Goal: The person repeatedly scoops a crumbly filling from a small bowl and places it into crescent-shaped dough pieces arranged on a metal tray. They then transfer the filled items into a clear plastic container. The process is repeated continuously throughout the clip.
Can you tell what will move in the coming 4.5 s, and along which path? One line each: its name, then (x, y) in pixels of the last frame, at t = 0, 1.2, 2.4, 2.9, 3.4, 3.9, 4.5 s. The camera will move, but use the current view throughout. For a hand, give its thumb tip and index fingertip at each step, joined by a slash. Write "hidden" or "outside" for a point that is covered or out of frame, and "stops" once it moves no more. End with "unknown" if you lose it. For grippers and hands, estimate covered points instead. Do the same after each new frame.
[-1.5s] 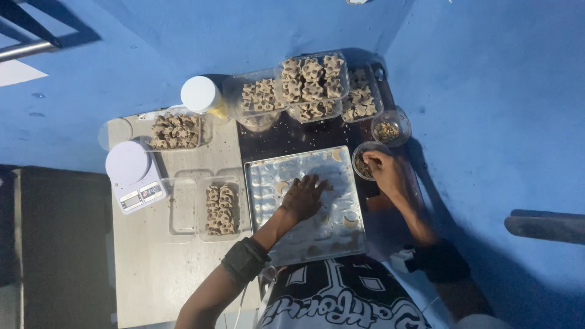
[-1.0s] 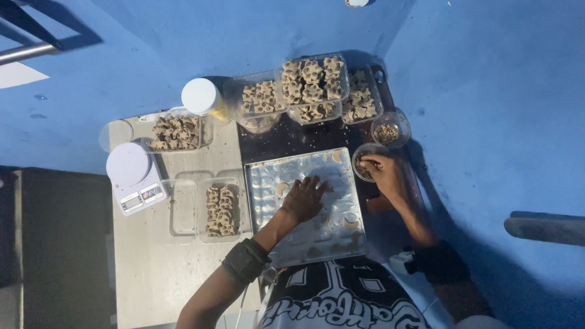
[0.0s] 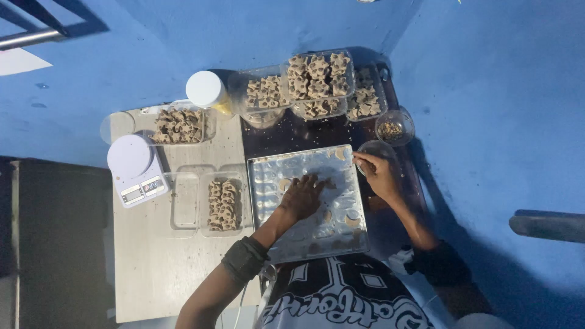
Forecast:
left hand: (319, 201)/(325, 178) (317, 203)/(318, 183) (316, 206)/(317, 185) (317, 206)/(323, 179) (315, 208)/(325, 181) (313, 206)/(320, 183) (314, 211)/(315, 187)
right hand: (357, 162)/(354, 154) (335, 186)/(331, 179) (334, 192)/(329, 180) (334, 194)/(331, 186) (334, 195)/(331, 188) (337, 190)/(320, 177) (337, 195)/(328, 183)

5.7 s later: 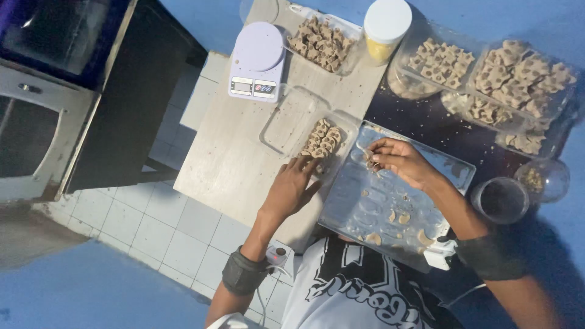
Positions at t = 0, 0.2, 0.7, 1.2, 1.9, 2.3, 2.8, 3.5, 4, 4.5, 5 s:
crescent-shaped dough piece: (373, 162) (347, 153) (319, 151) (317, 147) hidden hidden hidden hidden hidden hidden hidden
crescent-shaped dough piece: (424, 239) (424, 239) (424, 239) (424, 239) (424, 239) (424, 239) (424, 239) (424, 239) (428, 235) (430, 215) hidden
left hand: (318, 185)/(318, 159) (305, 188)/(302, 163) (306, 183)/(304, 159) (306, 182)/(305, 154) (302, 178)/(302, 154) (303, 179)/(303, 157) (302, 180)/(302, 156) (339, 186)/(345, 166) (389, 216)/(402, 202) (405, 221)/(417, 208) (420, 210)/(432, 202)
right hand: (376, 159)/(369, 151) (353, 156)/(346, 147) (322, 150)/(320, 146) (319, 148)/(318, 140) (318, 167)/(313, 156) (325, 150)/(329, 140) (331, 139)/(328, 135) (403, 167)/(402, 159) (427, 241)/(430, 234) (431, 218)/(433, 211) (487, 195)/(497, 188)

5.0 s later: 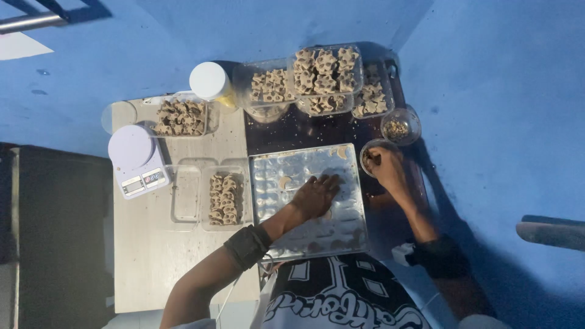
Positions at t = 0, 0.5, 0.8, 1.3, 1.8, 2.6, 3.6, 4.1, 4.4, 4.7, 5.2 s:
left hand: (329, 199)/(337, 187) (327, 193)/(335, 176) stops
right hand: (367, 160)/(370, 151) (358, 161)/(360, 156) (359, 160)/(360, 157) (362, 156)/(360, 152) (363, 157)/(363, 153) (362, 156)/(362, 151) (365, 154)/(364, 148) (370, 152)/(372, 149) (373, 152)/(371, 149) (365, 153)/(366, 152) (367, 153)/(364, 149)

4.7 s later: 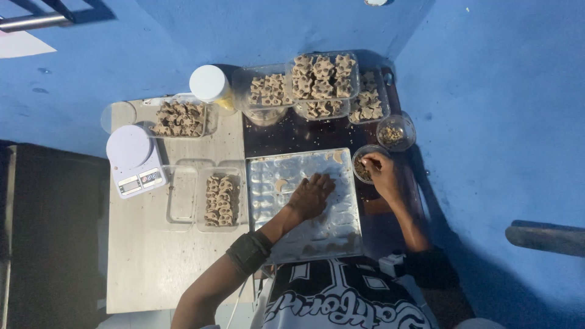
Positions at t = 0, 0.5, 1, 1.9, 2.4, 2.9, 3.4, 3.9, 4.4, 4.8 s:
right hand: (363, 160)/(363, 158) (365, 159)/(362, 155) (366, 158)/(362, 155) (359, 166)/(359, 161) (335, 179)/(333, 175) (336, 185)/(333, 179) (335, 183)/(333, 179) (358, 164)/(357, 159) (364, 171)/(361, 167) (364, 175)/(362, 170)

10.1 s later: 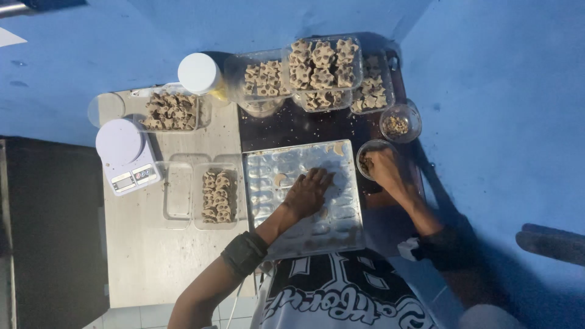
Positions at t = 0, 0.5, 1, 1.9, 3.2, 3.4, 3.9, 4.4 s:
right hand: (370, 162)/(364, 157) (365, 158)/(366, 154) (378, 158)/(372, 143) (364, 162)/(365, 158) (369, 153)/(369, 147) (370, 155)/(369, 148) stops

